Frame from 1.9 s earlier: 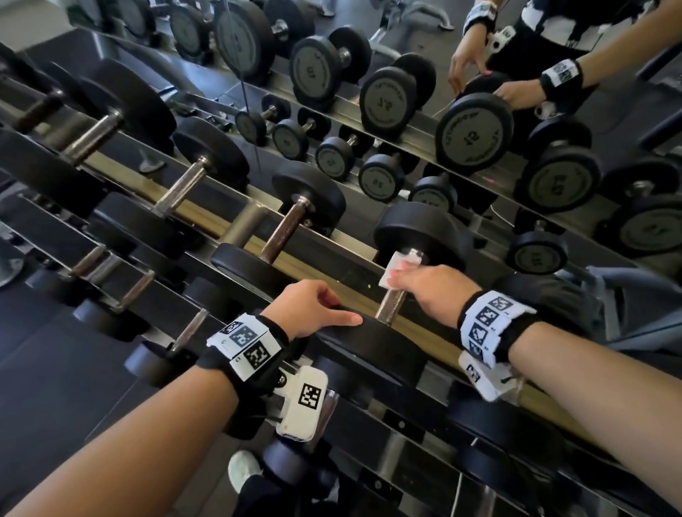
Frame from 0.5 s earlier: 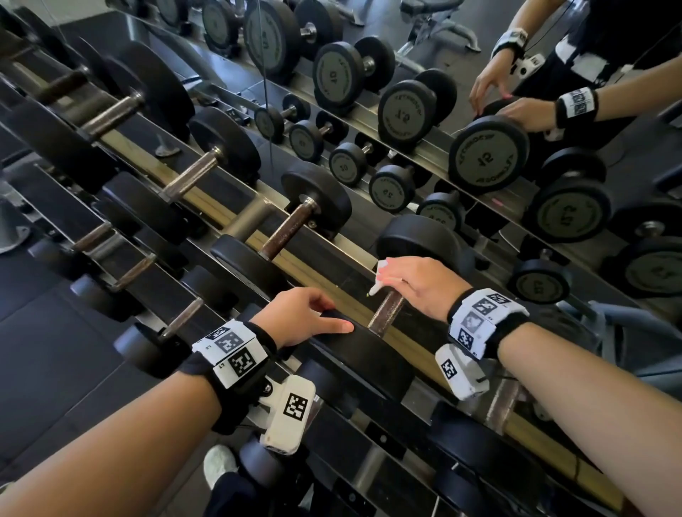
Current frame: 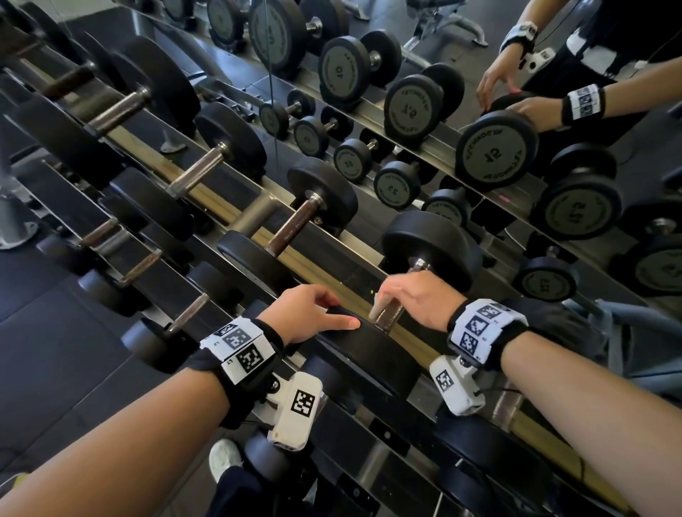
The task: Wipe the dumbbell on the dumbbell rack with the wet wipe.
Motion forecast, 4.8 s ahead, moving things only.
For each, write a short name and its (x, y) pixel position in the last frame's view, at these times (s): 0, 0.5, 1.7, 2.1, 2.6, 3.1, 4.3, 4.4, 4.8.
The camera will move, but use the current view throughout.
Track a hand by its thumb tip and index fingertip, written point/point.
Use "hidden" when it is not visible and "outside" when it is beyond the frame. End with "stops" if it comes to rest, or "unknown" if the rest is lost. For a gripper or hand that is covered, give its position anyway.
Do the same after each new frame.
white wet wipe: (378, 305) (385, 296) (432, 295) (412, 325) (425, 301) (434, 300) (402, 308) (396, 320) (405, 293)
right hand: (389, 298)/(373, 312) (396, 289)/(383, 305) (445, 290)/(433, 277) (412, 311)/(400, 305) (427, 286)/(414, 281) (443, 290)/(430, 278) (407, 329)/(386, 321) (414, 328)/(388, 321) (412, 325)/(383, 311)

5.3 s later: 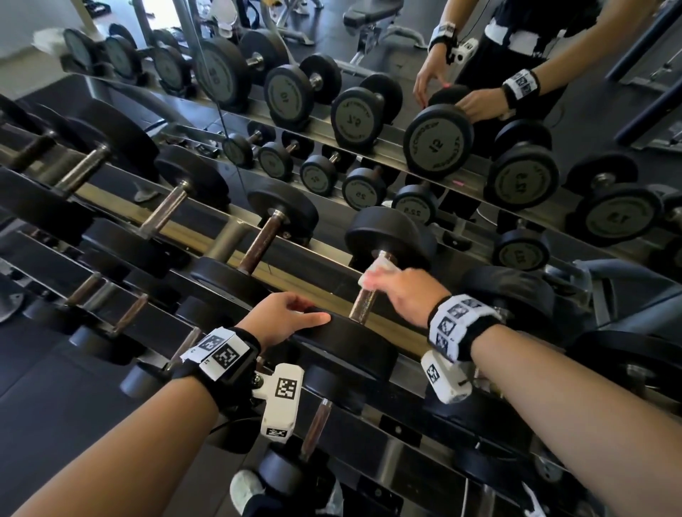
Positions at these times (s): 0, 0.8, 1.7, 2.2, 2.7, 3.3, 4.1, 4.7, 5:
white wet wipe: (376, 271) (394, 298) (385, 298) (388, 307) (381, 323) (380, 319) (380, 316) (387, 305) (384, 304)
right hand: (382, 288)/(362, 282) (400, 304)/(397, 281) (391, 300)/(385, 276) (396, 318)/(381, 290) (385, 315)/(372, 308) (386, 322)/(380, 302) (384, 318)/(374, 306) (390, 296)/(385, 290) (381, 293)/(379, 286)

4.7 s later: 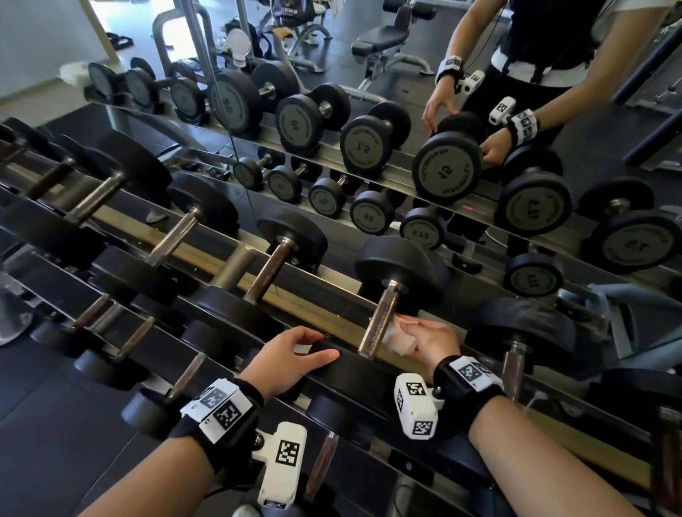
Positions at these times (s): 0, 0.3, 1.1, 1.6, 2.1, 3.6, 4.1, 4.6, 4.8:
white wet wipe: (399, 337) (395, 335) (387, 349) (395, 329) (398, 327) (360, 334) (361, 327) (355, 331) (352, 333)
right hand: (401, 327)/(396, 320) (392, 325)/(390, 317) (385, 349)/(390, 353) (393, 323)/(394, 321) (402, 322)/(402, 321) (364, 323)/(362, 336) (360, 318)/(361, 332) (375, 315)/(364, 321) (361, 335)/(354, 346)

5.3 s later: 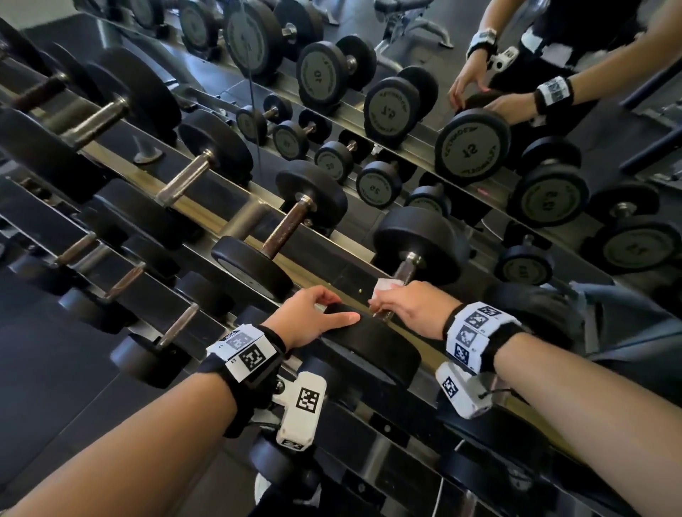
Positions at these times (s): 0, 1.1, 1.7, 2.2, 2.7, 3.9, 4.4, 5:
white wet wipe: (386, 289) (528, 336) (522, 343) (519, 355) (511, 343) (527, 349) (525, 399) (550, 372)
left hand: (356, 316)/(341, 300) (514, 408)/(489, 377) (501, 415)/(473, 376) (499, 416)/(471, 381) (497, 415)/(473, 381) (499, 416)/(476, 384) (500, 417)/(478, 386) (499, 417)/(478, 389)
right hand: (389, 306)/(371, 307) (533, 330)/(522, 335) (524, 371)/(503, 361) (537, 378)/(505, 368) (532, 356)/(501, 348) (551, 354)/(522, 343) (536, 413)/(509, 406) (558, 360)/(547, 357)

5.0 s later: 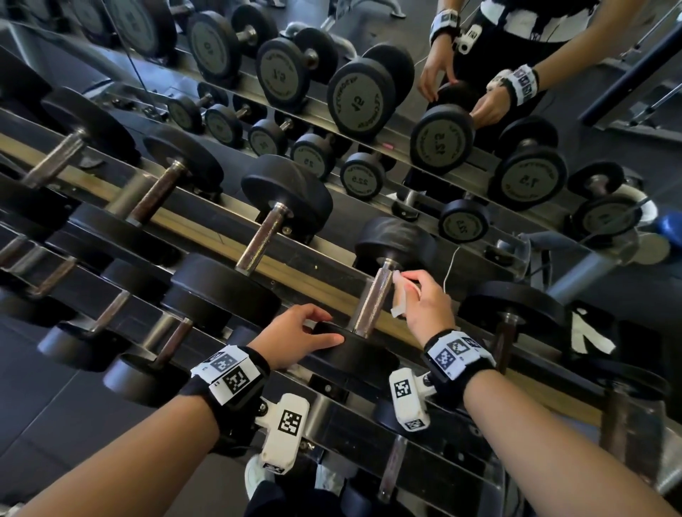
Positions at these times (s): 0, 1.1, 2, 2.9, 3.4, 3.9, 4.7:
white wet wipe: (400, 295) (373, 321) (398, 308) (387, 324) (393, 301) (388, 332) (397, 320)
right hand: (405, 283)/(398, 281) (369, 332)/(357, 327) (407, 314)/(395, 290) (386, 321)/(375, 302) (393, 308)/(387, 280) (389, 329)/(378, 319) (392, 316)/(381, 305)

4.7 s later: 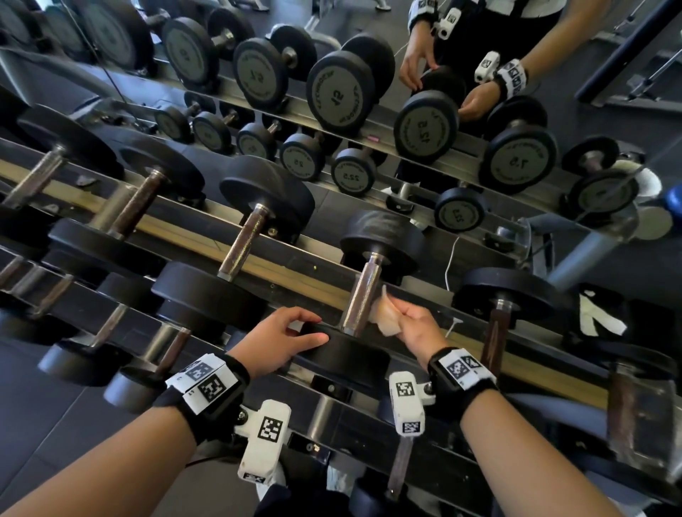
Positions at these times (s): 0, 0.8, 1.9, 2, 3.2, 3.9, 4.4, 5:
white wet wipe: (386, 314) (372, 322) (339, 282) (342, 292) (331, 314) (347, 278) (360, 311) (375, 308)
left hand: (327, 340)/(323, 323) (325, 340)/(321, 323) (324, 335)/(315, 305) (323, 334)/(313, 305) (324, 335)/(304, 297) (322, 335)/(304, 304) (323, 335)/(307, 304) (325, 337)/(318, 310)
right hand: (381, 310)/(368, 300) (367, 320)/(352, 312) (358, 281)/(335, 283) (359, 286)/(343, 289) (330, 301)/(324, 316) (369, 282)/(341, 276) (351, 309)/(347, 311) (375, 295)/(367, 278)

